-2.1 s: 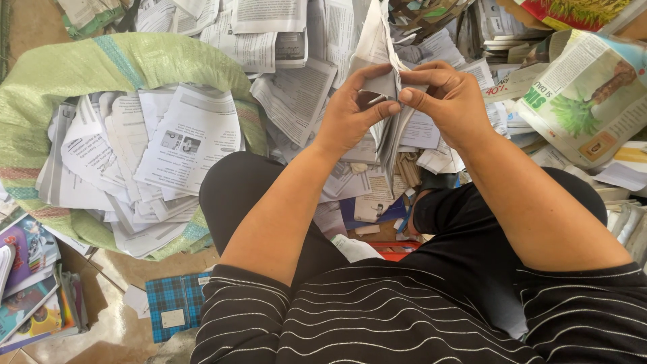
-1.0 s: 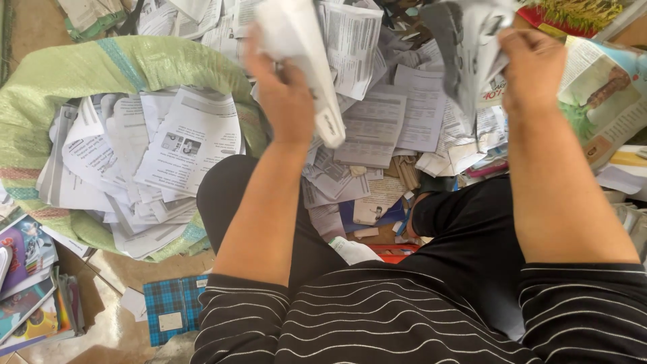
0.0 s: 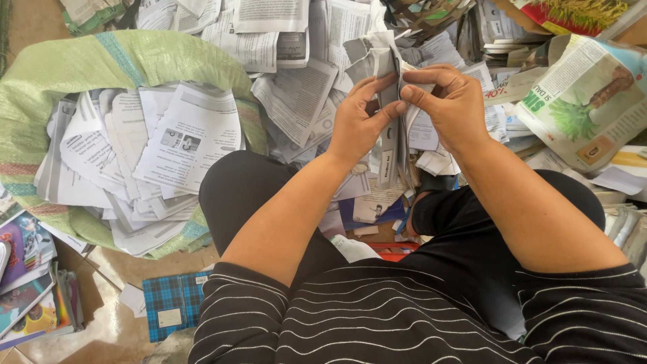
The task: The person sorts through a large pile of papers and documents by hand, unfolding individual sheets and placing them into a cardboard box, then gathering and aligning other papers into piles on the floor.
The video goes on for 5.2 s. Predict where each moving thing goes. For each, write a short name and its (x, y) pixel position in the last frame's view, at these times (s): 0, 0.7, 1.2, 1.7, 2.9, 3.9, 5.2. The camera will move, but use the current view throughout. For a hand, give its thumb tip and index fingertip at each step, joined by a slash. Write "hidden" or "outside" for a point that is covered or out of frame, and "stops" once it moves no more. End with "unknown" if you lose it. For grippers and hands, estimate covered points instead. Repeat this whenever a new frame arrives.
worn printed booklet pages: (400, 111) (400, 111) (402, 111) (433, 68) (385, 102) (389, 77) (356, 64)
BUPENA title page section: (372, 71) (375, 69) (373, 68) (332, 78) (341, 85) outside (233, 24)
left hand: (403, 106)/(395, 76) (404, 107)/(397, 78) (401, 104)/(398, 83) (307, 67)/(306, 62) (397, 109)/(368, 67) outside (339, 50)/(345, 44)
right hand: (405, 93)/(407, 76) (404, 95)/(408, 78) (408, 91)/(409, 83) (495, 45)/(496, 40) (401, 84)/(394, 79) (423, 54)/(418, 42) (351, 66)/(350, 49)

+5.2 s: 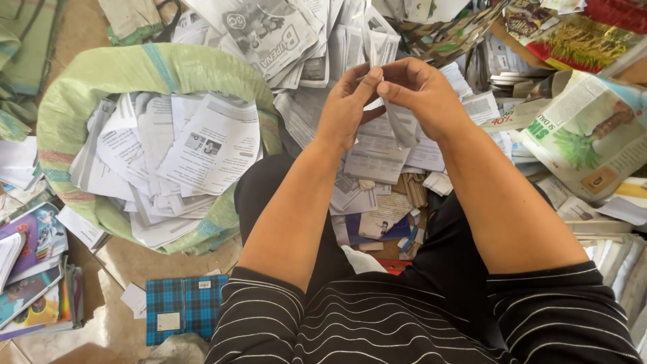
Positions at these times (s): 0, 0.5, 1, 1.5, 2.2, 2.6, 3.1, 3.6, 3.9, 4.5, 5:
worn printed booklet pages: (386, 86) (391, 97) (388, 91) (384, 98) (402, 142) (402, 138) (326, 84) (408, 120) (403, 112) (405, 114) (404, 120)
left hand: (373, 71)/(376, 66) (379, 81)/(377, 67) (368, 92)/(376, 83) (306, 96)/(314, 86) (365, 114)/(362, 110) (315, 81)/(311, 84) (250, 71)/(252, 66) (386, 102)/(391, 92) (399, 106)/(397, 85) (392, 110)/(393, 85) (387, 114)/(393, 94)
right hand: (383, 87)/(382, 71) (395, 94)/(388, 75) (399, 98)/(398, 99) (501, 68)/(496, 68) (415, 102)/(422, 106) (513, 58)/(517, 62) (617, 44)/(624, 37) (413, 89)/(419, 84) (409, 95)/(410, 84) (408, 97)/(405, 91) (400, 103)/(408, 91)

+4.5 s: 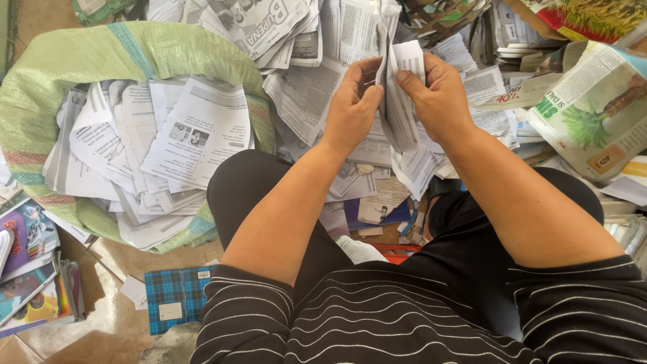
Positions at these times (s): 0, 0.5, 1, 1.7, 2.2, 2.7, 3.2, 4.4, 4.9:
worn printed booklet pages: (396, 91) (396, 98) (399, 103) (383, 102) (518, 67) (398, 88) stops
left hand: (382, 87)/(383, 61) (378, 93)/(383, 70) (379, 100)/(388, 75) (300, 72)/(316, 51) (237, 65)/(218, 39) (392, 87)/(385, 65) (407, 109)/(390, 68) (403, 105)/(390, 67) (409, 110)/(395, 73)
right hand: (398, 73)/(395, 66) (391, 80)/(399, 66) (403, 81)/(404, 66) (463, 74)/(456, 64) (575, 56)/(581, 45) (405, 75)/(409, 65) (400, 84)/(406, 68) (400, 84)/(406, 64) (402, 86)/(410, 62)

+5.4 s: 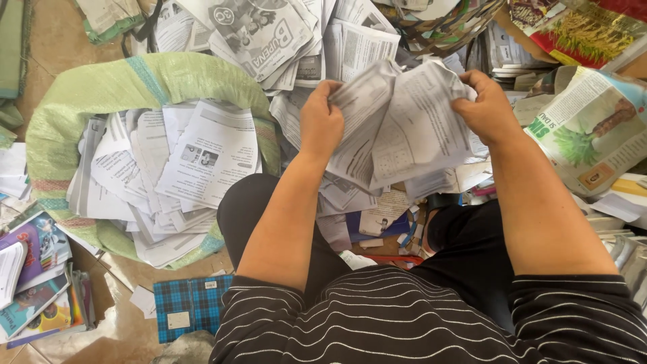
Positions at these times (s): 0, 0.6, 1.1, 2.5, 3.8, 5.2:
worn printed booklet pages: (394, 121) (369, 100) (438, 95) (381, 97) (383, 135) (332, 94)
left hand: (334, 106)/(344, 88) (231, 96)/(230, 79) (323, 97)/(322, 80) (390, 130)/(378, 101) (328, 107)/(332, 101) (373, 112)/(371, 99)
right hand: (452, 102)/(451, 83) (521, 97)/(531, 77) (467, 93)/(475, 79) (383, 112)/(388, 99) (434, 115)/(429, 103) (376, 105)/(383, 86)

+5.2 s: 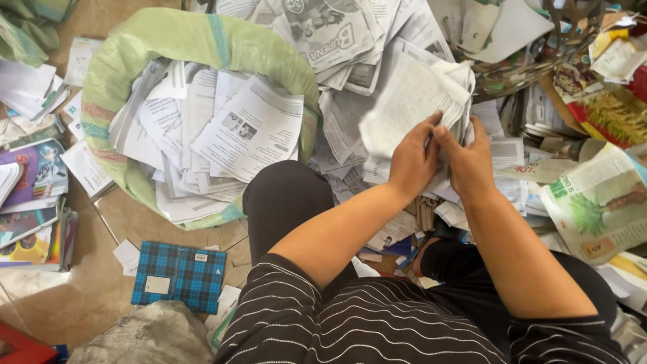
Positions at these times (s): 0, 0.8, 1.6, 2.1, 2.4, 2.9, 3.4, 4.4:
worn printed booklet pages: (420, 106) (344, 22) outside stops
thin booklet of text pages: hidden hidden hidden hidden hidden (503, 194) (477, 168) (419, 102)
loose printed sheet: hidden hidden (506, 171) (507, 164) (476, 149) (490, 165) (487, 160) (478, 148)
crumpled white paper scrap: hidden hidden (449, 214) (449, 214) (452, 214) (456, 216) (428, 192) (428, 192)
left hand: (439, 134)/(439, 120) (359, 80)/(348, 65) (389, 101)/(387, 87) (395, 110)/(395, 96) stops
right hand: (442, 128)/(451, 111) (408, 29)/(424, 29) (486, 195)/(509, 203) (487, 187)/(503, 209) (457, 177)/(473, 175) (493, 198)/(510, 213) (481, 189)/(483, 187) (439, 149)/(447, 148)

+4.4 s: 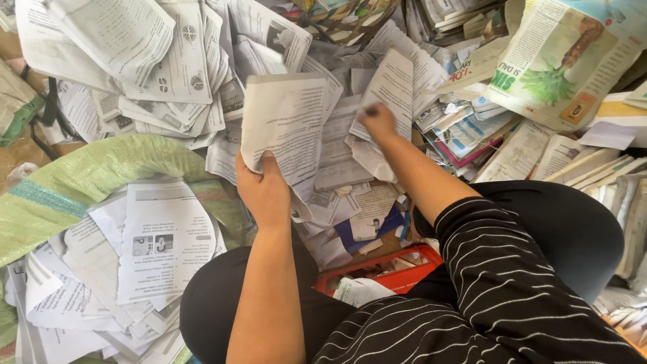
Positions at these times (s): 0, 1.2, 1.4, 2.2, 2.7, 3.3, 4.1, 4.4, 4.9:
thin booklet of text pages: (283, 126) (282, 128) (242, 124) (255, 132) (306, 134) (211, 133) (24, 242) (79, 171) (176, 132)
loose printed sheet: (389, 93) (402, 57) (366, 48) (301, 197) (301, 224) (351, 101) (197, 172) outside outside
left hand: (267, 152)/(259, 140) (266, 159)/(254, 122) (266, 142)/(246, 130) (237, 150)/(240, 140) (288, 160)/(280, 141) (210, 165)/(197, 154) (86, 251)/(50, 251) (126, 196)/(106, 181) (193, 160)/(166, 129)
right hand: (354, 120)/(361, 113) (418, 50)/(418, 50) (435, 19)/(417, 18) (388, 105)/(393, 103) (376, 125)/(371, 109) (418, 44)/(425, 17) (272, 76)/(267, 65) (217, 102)/(213, 84) (221, 163)/(207, 134)

